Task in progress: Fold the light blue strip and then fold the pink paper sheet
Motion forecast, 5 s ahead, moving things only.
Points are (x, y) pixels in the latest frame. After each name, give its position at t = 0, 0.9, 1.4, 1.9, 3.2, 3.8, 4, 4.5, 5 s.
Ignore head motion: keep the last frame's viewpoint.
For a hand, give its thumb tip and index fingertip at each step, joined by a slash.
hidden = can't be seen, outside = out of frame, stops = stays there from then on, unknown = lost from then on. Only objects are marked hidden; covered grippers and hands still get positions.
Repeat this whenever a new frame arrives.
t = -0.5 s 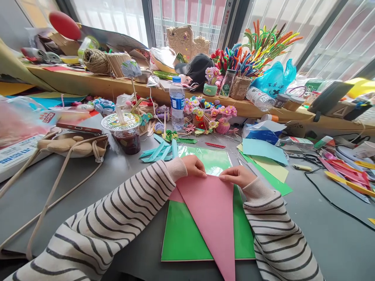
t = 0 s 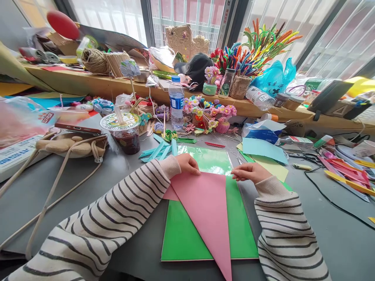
pink paper sheet: (206, 206) (213, 211) (217, 209) (221, 205) (221, 197) (222, 197) (223, 178) (223, 150) (220, 157)
left hand: (200, 174)/(198, 175) (204, 181)/(202, 182) (190, 178)/(188, 179) (179, 172)/(176, 174) (187, 164)/(185, 165) (192, 167)/(196, 161) (190, 155)/(192, 158) (188, 150)/(188, 158) (193, 162)/(186, 167)
right hand: (232, 171)/(230, 175) (214, 182)/(215, 185) (218, 180)/(219, 184) (225, 177)/(225, 182) (230, 172)/(230, 176) (229, 174)/(228, 177) (235, 162)/(228, 168) (244, 156)/(232, 163) (234, 162)/(232, 162)

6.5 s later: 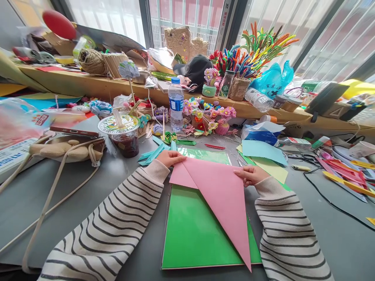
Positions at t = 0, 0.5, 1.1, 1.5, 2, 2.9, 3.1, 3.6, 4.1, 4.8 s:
pink paper sheet: (217, 191) (220, 203) (214, 202) (209, 197) (210, 199) (209, 199) (210, 199) (210, 200) (211, 200) (213, 201)
left hand: (188, 158)/(185, 161) (213, 199)/(211, 173) (209, 195)/(209, 175) (189, 189)/(185, 167) (196, 189)/(191, 169) (197, 199)/(192, 169) (197, 200)/(189, 167) (197, 199)/(184, 166) (197, 198)/(184, 166) (204, 203)/(209, 198)
right hand: (233, 171)/(239, 178) (227, 178)/(234, 185) (202, 200)/(208, 173) (212, 197)/(217, 174) (218, 195)/(224, 175) (213, 195)/(219, 174) (220, 194)/(226, 174) (220, 194)/(228, 175) (221, 194)/(232, 176) (221, 194)/(231, 176)

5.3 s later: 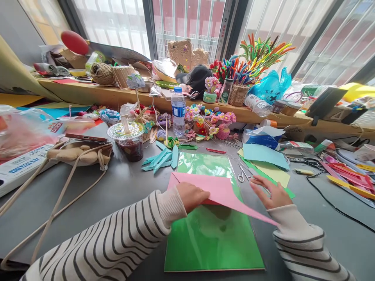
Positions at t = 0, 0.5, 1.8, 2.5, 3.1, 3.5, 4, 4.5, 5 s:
pink paper sheet: (211, 200) (206, 195) (230, 217) (213, 209) (202, 208) (200, 208) (201, 209) (205, 203) (204, 203)
right hand: (251, 185)/(251, 178) (237, 197)/(238, 182) (254, 198)/(250, 195) (251, 193)/(240, 173) (213, 226)/(208, 194) (212, 225)/(209, 192) (209, 188)/(208, 169) (211, 181)/(208, 169) (214, 195)/(210, 173)

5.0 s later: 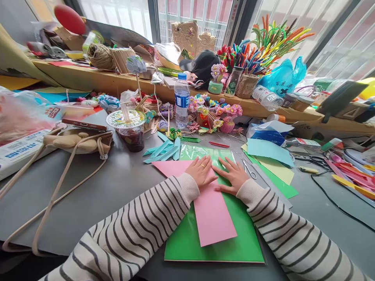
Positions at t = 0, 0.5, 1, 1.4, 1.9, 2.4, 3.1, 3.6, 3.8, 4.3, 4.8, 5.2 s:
right hand: (215, 189)/(212, 167) (230, 235)/(221, 197) (238, 275)/(229, 227) (243, 264)/(233, 230) (221, 210)/(217, 188) (219, 202)/(216, 179) (210, 173)/(209, 160) (221, 205)/(215, 178) (227, 221)/(219, 187) (235, 242)/(226, 204) (228, 246)/(222, 206) (236, 275)/(229, 230)

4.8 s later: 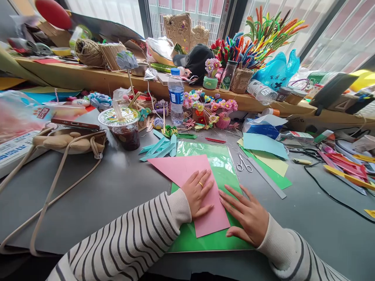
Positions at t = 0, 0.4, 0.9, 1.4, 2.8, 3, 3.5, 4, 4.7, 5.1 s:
pink paper sheet: (199, 188) (199, 188) (198, 188) (202, 192) (205, 184) (218, 182) (228, 177) (219, 188) (212, 204) (208, 200)
left hand: (214, 208)/(215, 182) (214, 207)/(215, 181) (186, 196)/(207, 180) (194, 201)/(208, 188) (181, 173)/(169, 176) (184, 172)/(168, 177) (198, 171)/(207, 150) (191, 170)/(195, 171) (201, 210)/(202, 174) (199, 206)/(198, 172)
right hand: (225, 237)/(219, 200) (233, 263)/(226, 222) (237, 261)/(230, 232) (248, 247)/(242, 238) (248, 202)/(236, 196) (256, 194)/(246, 190) (263, 180)/(257, 180) (264, 191)/(263, 177) (203, 201)/(206, 173) (204, 199)/(204, 175)

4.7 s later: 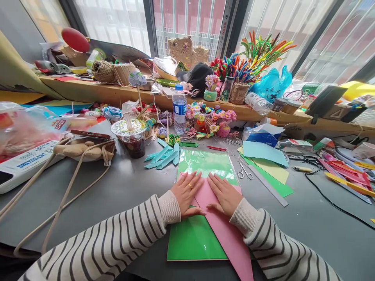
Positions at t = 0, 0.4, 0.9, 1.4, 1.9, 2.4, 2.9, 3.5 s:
pink paper sheet: (214, 211) (211, 207) (216, 208) (209, 202) (211, 201) (211, 201) (211, 199) (215, 199)
left hand: (204, 217)/(205, 181) (202, 213)/(200, 179) (194, 202)/(190, 176) (213, 206)/(206, 180) (213, 196)/(198, 175) unknown
right hand: (206, 208)/(208, 180) (207, 206)/(207, 182) (230, 208)/(226, 187) (214, 187)/(210, 181) (205, 174)/(209, 178) (207, 174)/(209, 171) (208, 175)/(210, 170) (217, 175)/(217, 171)

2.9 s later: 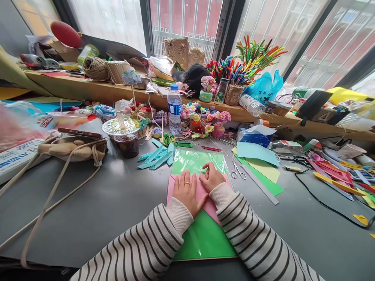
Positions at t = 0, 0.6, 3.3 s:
right hand: (203, 175)/(204, 170) (211, 175)/(212, 171) (218, 175)/(218, 175)

